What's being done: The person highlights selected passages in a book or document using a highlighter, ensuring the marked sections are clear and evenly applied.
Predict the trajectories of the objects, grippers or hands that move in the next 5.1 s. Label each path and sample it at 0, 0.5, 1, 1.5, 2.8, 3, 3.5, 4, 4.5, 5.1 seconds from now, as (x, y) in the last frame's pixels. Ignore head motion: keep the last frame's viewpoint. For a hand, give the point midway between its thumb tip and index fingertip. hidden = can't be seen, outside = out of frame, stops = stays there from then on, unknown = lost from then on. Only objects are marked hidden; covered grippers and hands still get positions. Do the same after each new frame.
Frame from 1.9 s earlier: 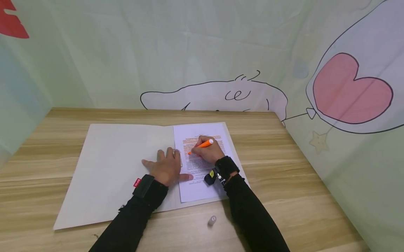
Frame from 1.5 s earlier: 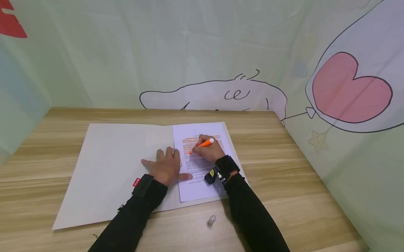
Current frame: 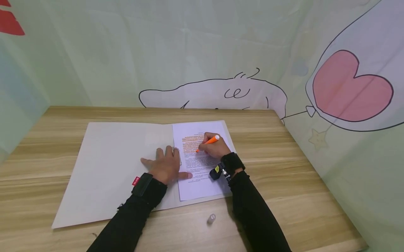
orange highlighter: (209, 142) (210, 142) (212, 142) (211, 142) (217, 141) (218, 141) (220, 141) (217, 141) (219, 140) (221, 140)
right hand: (195, 147) (196, 147) (198, 145) (198, 146) (203, 145) (205, 145) (206, 145) (204, 144) (205, 143) (207, 143)

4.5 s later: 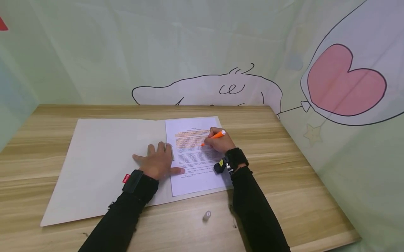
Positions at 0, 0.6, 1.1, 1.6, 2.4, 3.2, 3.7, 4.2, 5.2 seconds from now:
orange highlighter: (214, 137) (216, 137) (217, 137) (218, 137) (221, 137) (223, 136) (225, 136) (226, 136) (231, 136)
right hand: (200, 141) (202, 141) (203, 141) (205, 140) (207, 140) (209, 140) (210, 139) (212, 139) (217, 139)

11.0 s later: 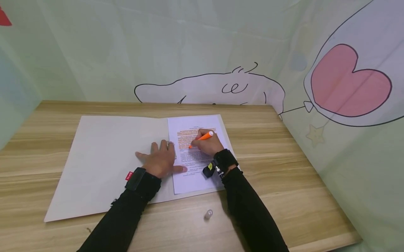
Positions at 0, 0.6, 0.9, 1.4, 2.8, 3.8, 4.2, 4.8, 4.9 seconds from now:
orange highlighter: (202, 139) (204, 138) (205, 138) (206, 138) (212, 137) (214, 136) (215, 136) stops
right hand: (187, 143) (189, 142) (191, 143) (192, 142) (198, 141) (200, 140) (201, 140) stops

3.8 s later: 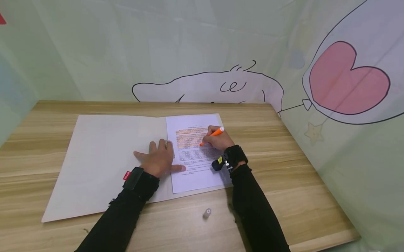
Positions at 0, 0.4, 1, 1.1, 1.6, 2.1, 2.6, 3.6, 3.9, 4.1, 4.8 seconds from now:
orange highlighter: (213, 135) (214, 135) (216, 135) (217, 135) (218, 134) (219, 134) (221, 134) (225, 133) (225, 133) (227, 133) (229, 134)
right hand: (198, 140) (200, 139) (202, 139) (202, 139) (204, 139) (205, 139) (206, 138) (211, 138) (211, 138) stops

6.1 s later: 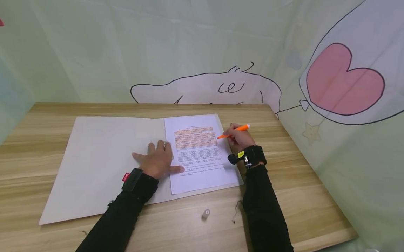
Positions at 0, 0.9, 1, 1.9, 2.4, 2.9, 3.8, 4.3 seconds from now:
orange highlighter: (234, 132) (190, 140) (190, 141) (190, 142) (190, 141) (191, 141) stops
right hand: (218, 134) (175, 144) (175, 145) (174, 147) (175, 146) (176, 146) (178, 146) (180, 146)

